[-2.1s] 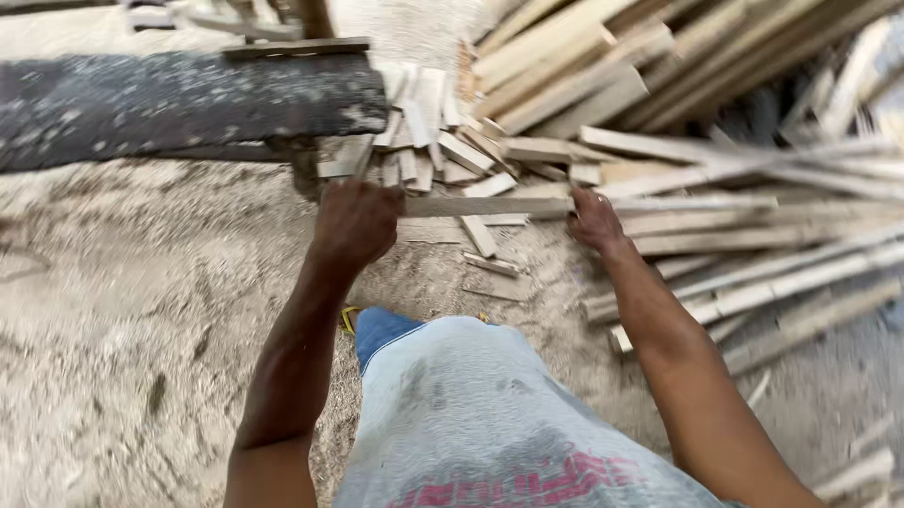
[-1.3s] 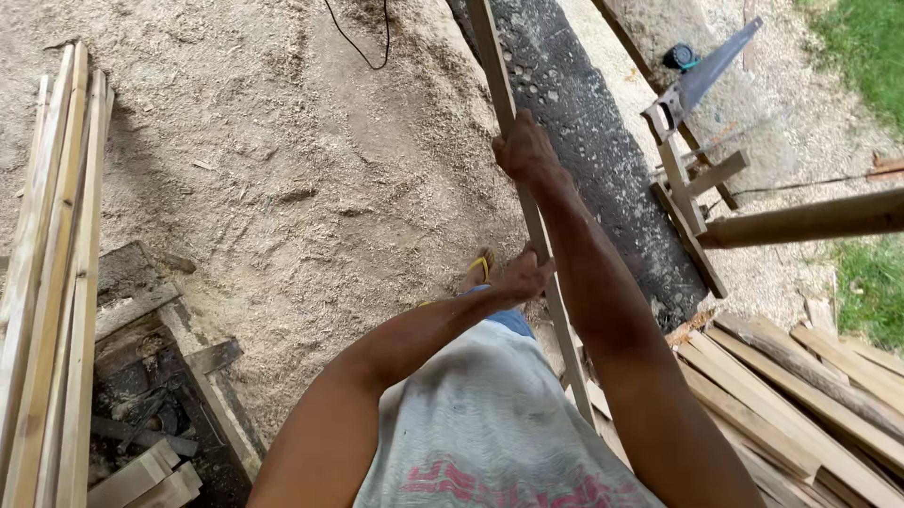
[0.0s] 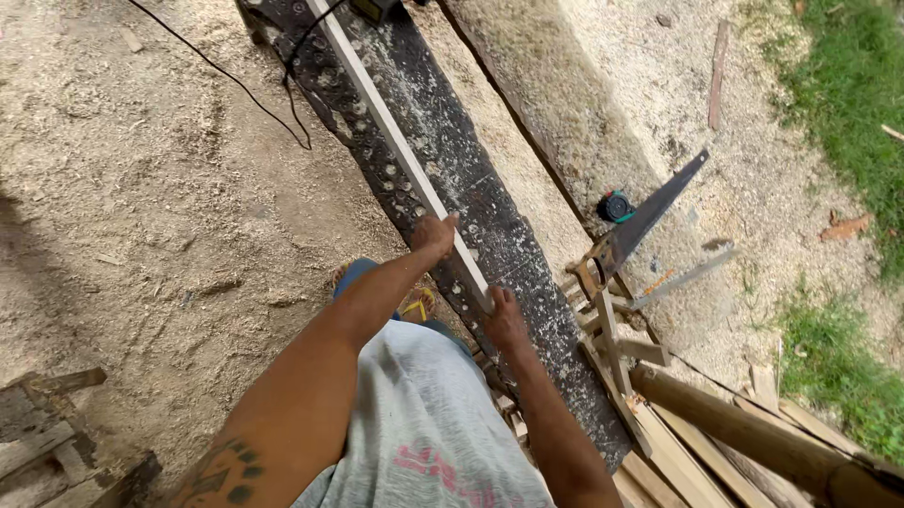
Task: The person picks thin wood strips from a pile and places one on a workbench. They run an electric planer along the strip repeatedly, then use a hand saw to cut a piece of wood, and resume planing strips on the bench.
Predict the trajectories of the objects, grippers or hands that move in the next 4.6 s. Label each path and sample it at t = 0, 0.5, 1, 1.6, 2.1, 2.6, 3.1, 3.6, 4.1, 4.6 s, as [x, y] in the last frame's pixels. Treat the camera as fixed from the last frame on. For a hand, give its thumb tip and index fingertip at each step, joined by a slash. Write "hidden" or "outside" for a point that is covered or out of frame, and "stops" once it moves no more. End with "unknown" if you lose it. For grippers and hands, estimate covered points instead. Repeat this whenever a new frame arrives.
long thin wood strip: [400, 148] [322, 74] [334, 93] [345, 105] [345, 105] [345, 105] [345, 105] [345, 105] [490, 346] [474, 339]
dark corded electric planer: [374, 7] [374, 7] [374, 7] outside [436, 198] [479, 393] [463, 459] [559, 479] outside [600, 502]
left hand: [459, 209]/[438, 226] [372, 102]/[346, 122] [347, 56]/[322, 90] [293, 66]/[285, 81] [411, 148]/[383, 142] [460, 346]/[446, 331] [442, 418]/[426, 407] [530, 431]/[511, 413] [549, 445]/[568, 417] [525, 432]/[527, 393]
right hand: [481, 310]/[490, 288] [385, 188]/[400, 176] [364, 105]/[388, 117] outside [425, 205]/[442, 203] [449, 428]/[472, 425] [440, 499]/[457, 487] outside/[560, 497] outside outside

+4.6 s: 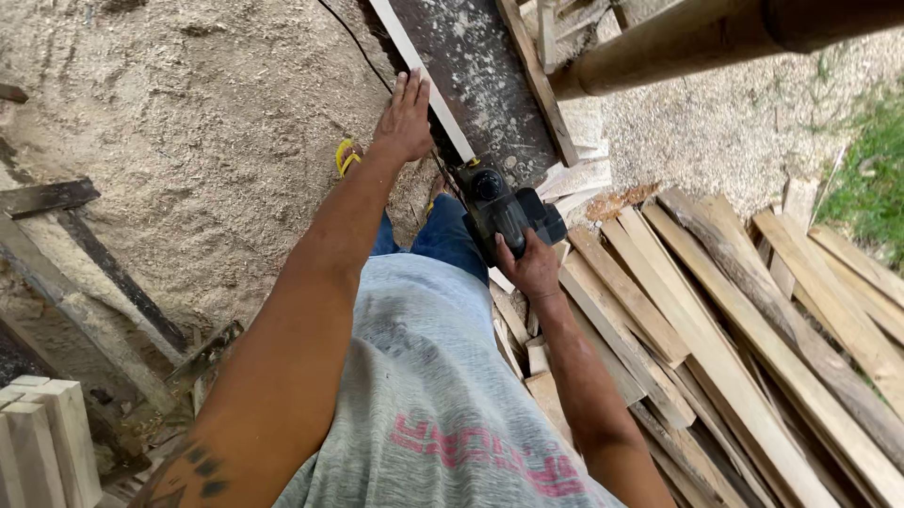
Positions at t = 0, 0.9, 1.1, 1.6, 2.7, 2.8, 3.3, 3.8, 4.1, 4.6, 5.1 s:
long thin wood strip: [421, 78] outside stops
dark corded electric planer: [506, 216] [449, 114] [444, 98] [400, 13] outside outside outside outside outside outside outside
left hand: [423, 125]/[429, 71] [372, 99]/[371, 47] [376, 90]/[372, 39] [355, 24]/outside outside outside outside outside outside outside outside
right hand: [503, 241]/[522, 241] [439, 131]/[463, 136] [420, 99]/[447, 103] [367, 3]/[403, 9] outside outside outside outside outside outside outside

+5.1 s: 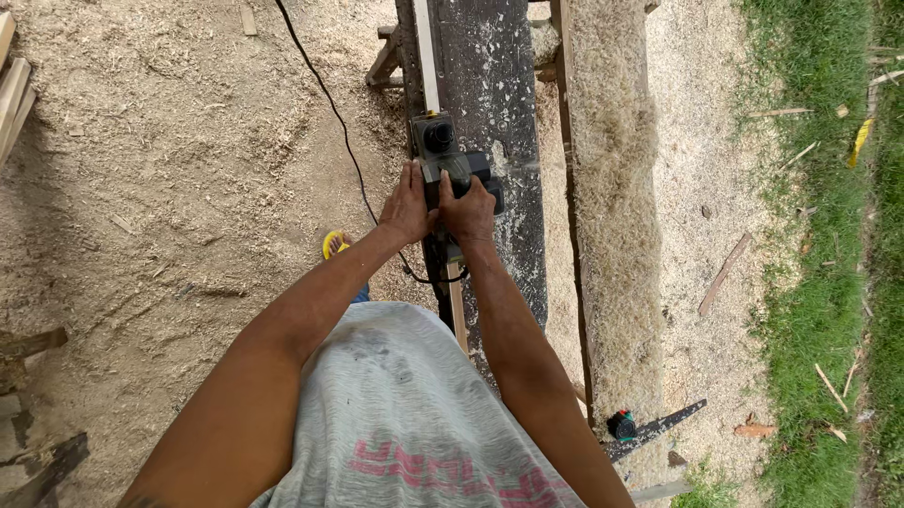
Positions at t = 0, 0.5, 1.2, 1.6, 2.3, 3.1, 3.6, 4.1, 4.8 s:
dark corded electric planer: [451, 172] [447, 132] [432, 31] outside outside [477, 73] [468, 425] outside outside
left hand: [440, 215]/[412, 154] [432, 178]/[405, 114] [417, 83]/[386, 13] [411, 6]/outside outside [425, 5]/outside [476, 366]/[459, 348] outside outside
right hand: [443, 174]/[461, 185] [434, 129]/[457, 143] [417, 20]/[439, 42] outside outside [481, 56]/[506, 84] [492, 411]/[477, 425] outside outside

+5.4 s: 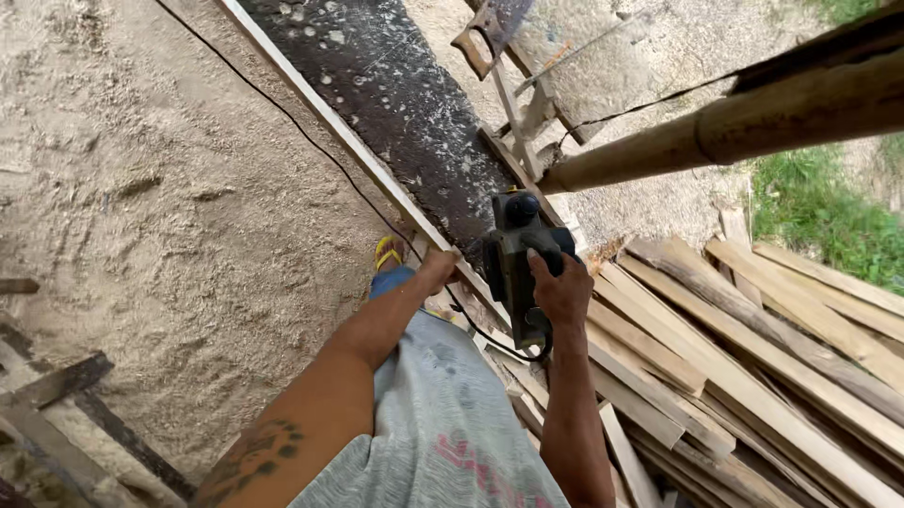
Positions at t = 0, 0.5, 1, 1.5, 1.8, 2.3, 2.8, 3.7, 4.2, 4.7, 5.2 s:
long thin wood strip: [360, 148] [365, 158] [417, 182] [432, 203] [448, 221] [425, 195] [403, 171] [363, 128] [382, 82] stops
dark corded electric planer: [523, 261] [530, 238] [548, 254] [533, 295] [552, 323] [517, 288] [492, 257] [444, 206] [400, 159] [370, 123] [321, 67]
left hand: [464, 246]/[461, 247] [474, 250]/[465, 266] [451, 196]/[410, 195] [457, 227]/[434, 196] [455, 223]/[433, 195] [450, 219]/[430, 195] [436, 213]/[433, 221] [396, 140]/[391, 158] [334, 138]/[329, 137] [316, 120]/[318, 131] [278, 89]/[282, 106]
right hand: [534, 257]/[544, 263] [541, 228]/[545, 246] [548, 251]/[563, 259] [537, 312]/[551, 312] [541, 331]/[557, 330] [518, 306]/[535, 306] [486, 272]/[504, 272] [443, 222]/[462, 225] [395, 170]/[417, 173] [362, 130]/[386, 136] [309, 69]/[337, 76]

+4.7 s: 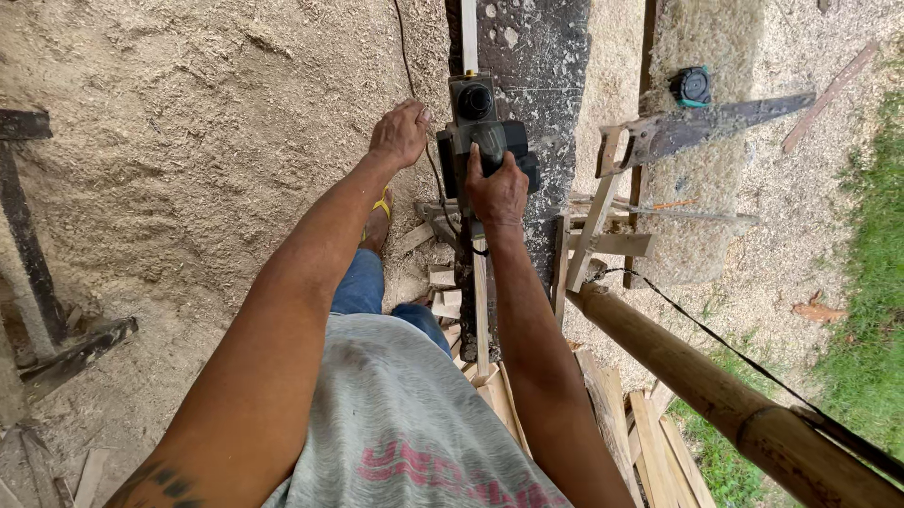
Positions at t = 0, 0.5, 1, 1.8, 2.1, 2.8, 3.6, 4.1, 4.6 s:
dark corded electric planer: [483, 144] [482, 62] outside outside outside outside outside outside outside
left hand: [438, 103]/[430, 108] [427, 47]/[416, 58] outside outside outside outside outside outside outside
right hand: [472, 146]/[487, 164] [472, 57]/[489, 80] outside outside outside outside outside outside outside

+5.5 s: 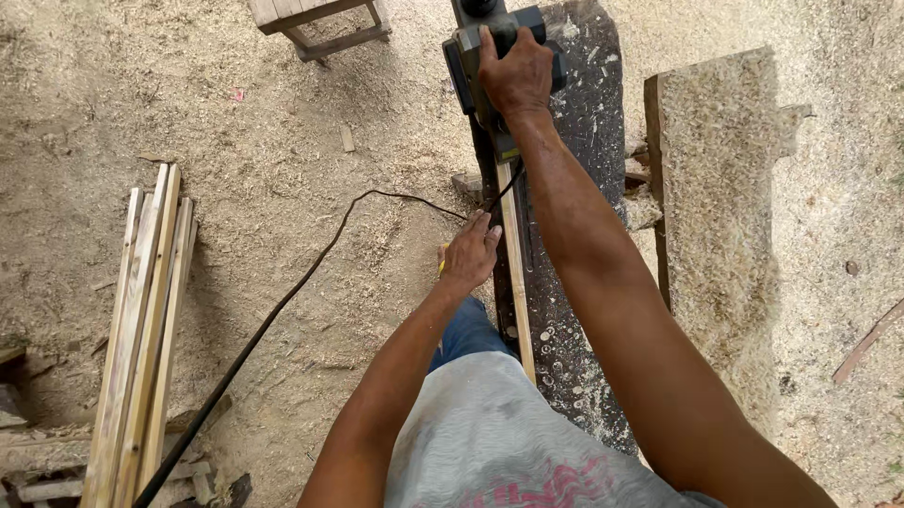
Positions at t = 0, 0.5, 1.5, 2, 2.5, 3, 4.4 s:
long thin wood strip: [516, 275] [516, 275] [516, 275] [516, 275] [516, 275] outside outside
dark corded electric planer: [499, 59] [520, 223] outside outside outside outside outside
left hand: [502, 220]/[488, 205] [458, 277]/[453, 259] outside outside outside outside outside
right hand: [474, 15]/[501, 32] [517, 181]/[535, 196] outside outside outside outside outside

